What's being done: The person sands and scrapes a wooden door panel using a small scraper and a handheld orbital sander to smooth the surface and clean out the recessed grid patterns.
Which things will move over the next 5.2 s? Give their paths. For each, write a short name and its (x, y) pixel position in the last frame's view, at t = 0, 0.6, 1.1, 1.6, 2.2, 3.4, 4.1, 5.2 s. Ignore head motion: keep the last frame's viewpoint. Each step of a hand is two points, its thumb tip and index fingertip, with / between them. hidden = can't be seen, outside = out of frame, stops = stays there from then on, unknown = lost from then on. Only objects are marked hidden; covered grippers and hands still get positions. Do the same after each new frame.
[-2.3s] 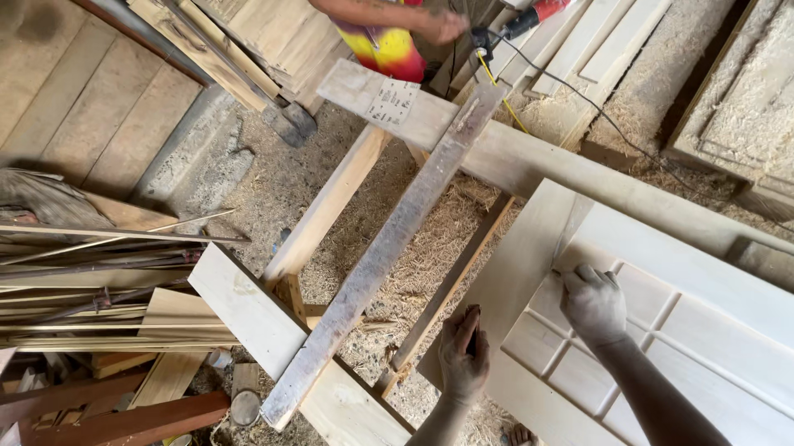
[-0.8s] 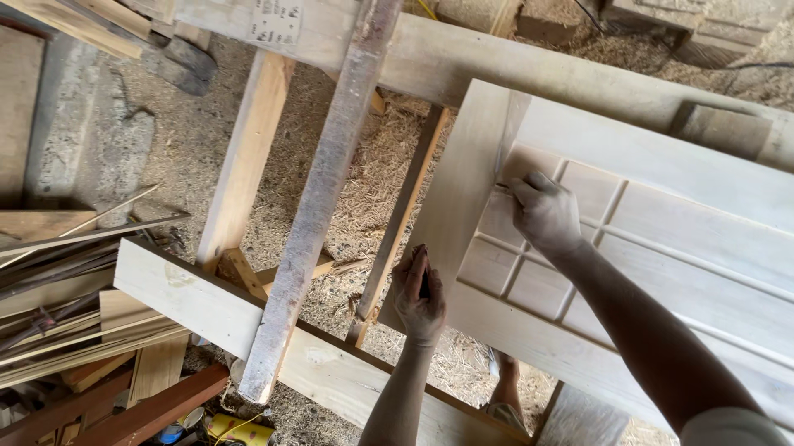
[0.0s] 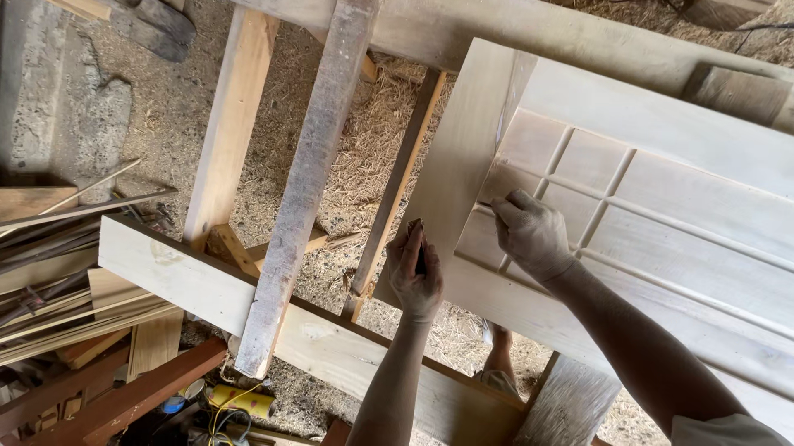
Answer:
right hand: (498, 207)/(495, 205) (499, 207)/(493, 210) (504, 228)/(485, 214) (490, 215)/(486, 212) (505, 222)/(500, 226) (498, 208)/(484, 208) (500, 211)/(490, 215) (493, 214)/(485, 209)

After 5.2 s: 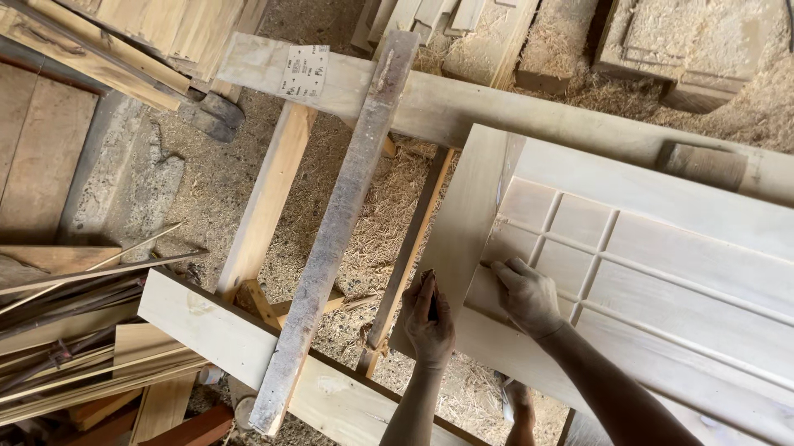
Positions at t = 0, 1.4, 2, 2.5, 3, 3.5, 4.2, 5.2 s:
small thin scraper: (486, 264) (582, 272) (631, 345) (486, 268) (486, 258) (487, 266) (498, 275) (488, 262)
folded dark sandpaper piece: (431, 295) (429, 294) (440, 298) (442, 298) (442, 294) (446, 298) (457, 307) (444, 295)
left hand: (439, 294)/(434, 275) (438, 293)/(433, 276) (450, 298)/(443, 279) (450, 295)/(444, 277) (450, 294)/(444, 274) (448, 297)/(445, 279) (459, 298)/(456, 281) (453, 295)/(446, 276)
right hand: (498, 270)/(491, 266) (595, 282)/(590, 276) (641, 360)/(640, 351) (504, 275)/(494, 269) (498, 268)/(490, 262) (502, 277)/(485, 264) (503, 267)/(494, 264) (509, 264)/(489, 266)

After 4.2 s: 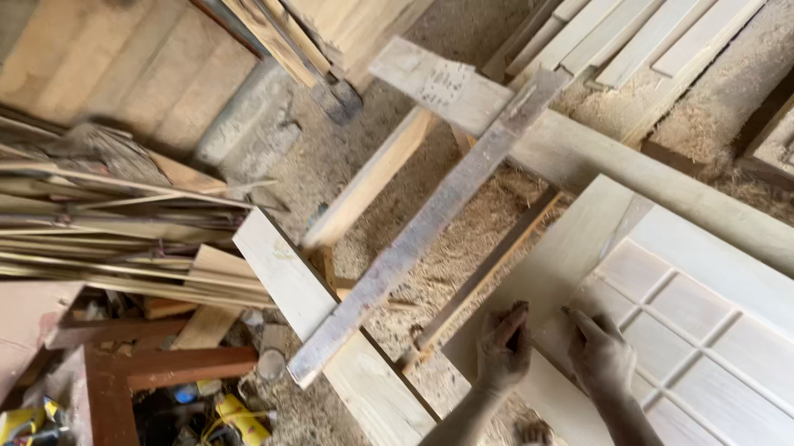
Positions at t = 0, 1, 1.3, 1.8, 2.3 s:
small thin scraper: (567, 311) (559, 296) (564, 300) (558, 299) (556, 293)
folded dark sandpaper piece: (517, 326) (509, 310) stops

